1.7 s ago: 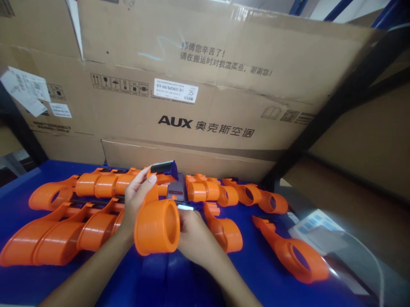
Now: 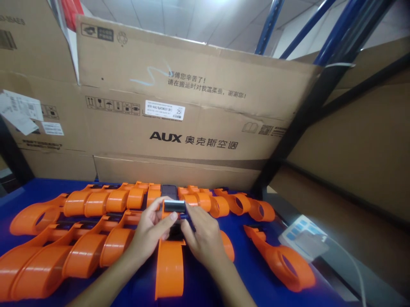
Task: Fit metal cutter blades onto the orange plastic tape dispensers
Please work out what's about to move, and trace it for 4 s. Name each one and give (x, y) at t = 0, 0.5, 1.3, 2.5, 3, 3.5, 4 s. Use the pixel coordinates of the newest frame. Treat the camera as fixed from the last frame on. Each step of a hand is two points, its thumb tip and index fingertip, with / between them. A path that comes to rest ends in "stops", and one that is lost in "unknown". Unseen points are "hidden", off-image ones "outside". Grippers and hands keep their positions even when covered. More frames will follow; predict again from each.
orange tape dispenser: (170, 260) (167, 257) (167, 255) (161, 250) (165, 248) (167, 251) (165, 247)
black plastic roller: (174, 207) (168, 205) (170, 206) (169, 208) (173, 211) (178, 211) (186, 218)
left hand: (176, 211)/(173, 202) (172, 206)/(168, 201) (176, 210)/(168, 203) (167, 204)/(167, 202) (172, 209)/(171, 205) (174, 208)/(172, 205) (168, 204)/(167, 202)
right hand: (185, 217)/(181, 202) (184, 218)/(179, 202) (184, 219)/(178, 205) (199, 216)/(195, 217) (198, 219)/(195, 217) (184, 218)/(179, 207) (194, 220)/(189, 218)

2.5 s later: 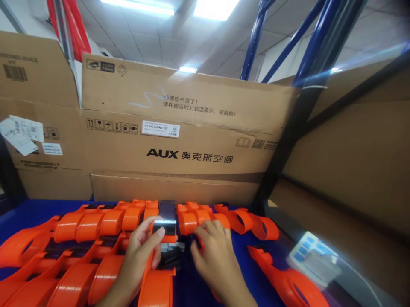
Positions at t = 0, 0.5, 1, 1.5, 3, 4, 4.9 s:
orange tape dispenser: (157, 280) (161, 278) (163, 281) (161, 276) (167, 295) (148, 287) (187, 249)
metal cutter blade: (165, 222) (169, 225) (167, 225) (165, 221) (177, 231) (166, 245) hidden
black plastic roller: (166, 229) (170, 232) (174, 233) (184, 239) hidden hidden hidden
left hand: (164, 225)/(164, 222) (169, 230)/(168, 225) (171, 229)/(169, 225) (165, 225)/(164, 222) (177, 240)/(175, 233) (154, 220)/(157, 217) (143, 217)/(153, 210)
right hand: (198, 237)/(194, 238) (197, 241)/(193, 238) (181, 241)/(175, 227) (192, 242)/(187, 239) (184, 232)/(182, 232) (177, 243)/(172, 246) (197, 258)/(196, 227)

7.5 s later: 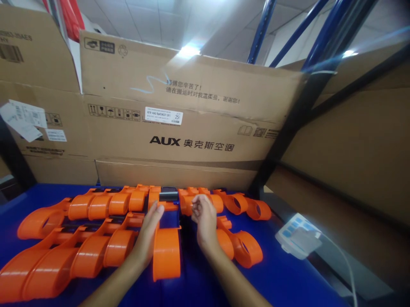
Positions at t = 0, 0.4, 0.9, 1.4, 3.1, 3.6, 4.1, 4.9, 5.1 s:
orange tape dispenser: (166, 246) (170, 255) (174, 257) (175, 255) (156, 265) (159, 265) (174, 269) stops
metal cutter blade: (168, 193) (175, 198) (178, 200) (178, 201) (168, 200) (170, 200) (175, 205) stops
black plastic roller: (168, 197) (175, 203) (178, 205) (178, 206) (168, 203) (170, 204) (175, 210) stops
blue plastic flap: (170, 216) (177, 222) (179, 220) (182, 214) (179, 208) (180, 209) (184, 217) stops
left hand: (161, 208)/(165, 201) (169, 209)/(170, 203) (173, 212)/(171, 199) (174, 211)/(171, 195) (161, 206)/(163, 199) (163, 207)/(165, 198) (173, 215)/(169, 200) (181, 218)/(178, 209) (181, 219)/(178, 208)
right hand: (201, 192)/(195, 202) (196, 201)/(192, 208) (183, 215)/(182, 221) (185, 218)/(185, 227) (201, 245)/(196, 242) (198, 234)/(195, 236) (187, 223)/(187, 203) (186, 222)/(182, 206) (187, 222)/(181, 206)

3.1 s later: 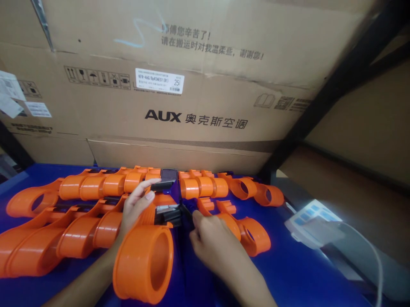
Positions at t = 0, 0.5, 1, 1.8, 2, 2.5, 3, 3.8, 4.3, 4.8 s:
orange tape dispenser: (143, 254) (148, 254) (165, 259) (167, 254) (169, 255) (163, 253) (166, 253) (157, 255) (165, 260) (165, 259)
metal cutter blade: (163, 182) (165, 184) (171, 189) (172, 191) (172, 191) (167, 187) (170, 189) (168, 190) (172, 194) (171, 194)
black plastic roller: (163, 187) (165, 188) (171, 194) (172, 197) (172, 197) (167, 193) (170, 195) (168, 195) (173, 201) (172, 200)
blue plastic flap: (176, 192) (177, 193) (180, 202) (182, 205) (182, 205) (178, 203) (180, 205) (177, 206) (183, 212) (182, 210)
left hand: (153, 189)/(158, 181) (156, 190)/(160, 181) (167, 200)/(165, 183) (177, 203)/(175, 192) (177, 204)/(175, 192) (173, 199)/(170, 195) (176, 201)/(173, 193) (168, 197)/(170, 196) (173, 201)/(174, 198) (172, 200)/(173, 198)
right hand: (200, 230)/(195, 227) (197, 220)/(194, 221) (183, 209)/(185, 186) (183, 207)/(179, 190) (184, 207)/(178, 190) (183, 207)/(178, 186) (186, 208)/(180, 192) (182, 211)/(179, 194) stops

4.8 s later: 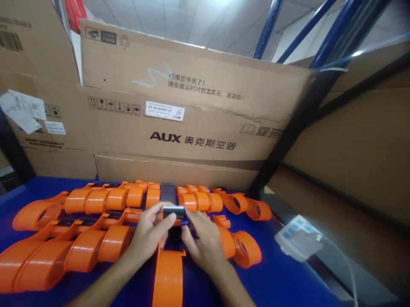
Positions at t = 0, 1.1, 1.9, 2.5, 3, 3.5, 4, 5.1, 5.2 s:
orange tape dispenser: (168, 269) (163, 267) (169, 268) (167, 264) (166, 264) (167, 266) (169, 274) (153, 249) (154, 250)
metal cutter blade: (174, 207) (168, 205) (172, 207) (169, 204) (169, 203) (172, 207) (180, 215) (184, 229) (184, 229)
black plastic roller: (174, 213) (169, 211) (178, 214) (198, 212) hidden hidden hidden hidden hidden
left hand: (175, 213)/(175, 211) (170, 209)/(167, 211) (175, 212)/(174, 211) (171, 208)/(164, 216) (171, 208)/(164, 216) (174, 212)/(173, 206) (184, 225)/(183, 216) (158, 197)/(160, 200) (158, 197)/(161, 197)
right hand: (185, 223)/(181, 208) (202, 216)/(197, 212) (186, 221)/(182, 213) (199, 215)/(194, 209) (201, 211)/(195, 209) (190, 217)/(187, 205) (186, 216)/(185, 217) (184, 220)/(182, 224) (183, 221)/(181, 224)

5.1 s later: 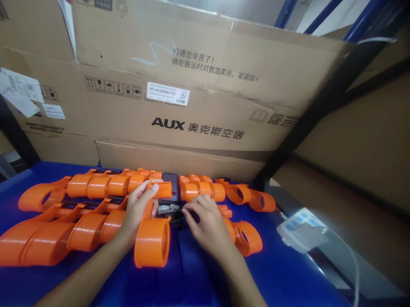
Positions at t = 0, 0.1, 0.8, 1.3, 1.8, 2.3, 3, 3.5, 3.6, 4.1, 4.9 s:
orange tape dispenser: (152, 235) (152, 237) (172, 216) (235, 205) (297, 229) (272, 241) (266, 241) stops
orange tape dispenser: (236, 193) (236, 193) (236, 193) (236, 193) (236, 193) (236, 193) (237, 192) (238, 191) (239, 189) (244, 168) (169, 214)
left hand: (159, 184)/(161, 188) (159, 185)/(163, 185) (153, 182)/(149, 179) (158, 186)/(162, 186) (158, 190)/(164, 194) (170, 199)/(171, 204) (182, 213)/(178, 223) (181, 211)/(177, 221) (181, 211)/(177, 221) (179, 206)/(182, 202) (162, 186)/(164, 181)
right hand: (185, 208)/(183, 212) (184, 209)/(182, 212) (171, 255)/(178, 204) (233, 203)/(233, 188) (290, 221)/(291, 213) (262, 225)/(266, 222) (244, 191)/(249, 190) (240, 185)/(244, 183) (240, 182)/(246, 181) (248, 165)/(265, 164) (184, 184)/(183, 178)

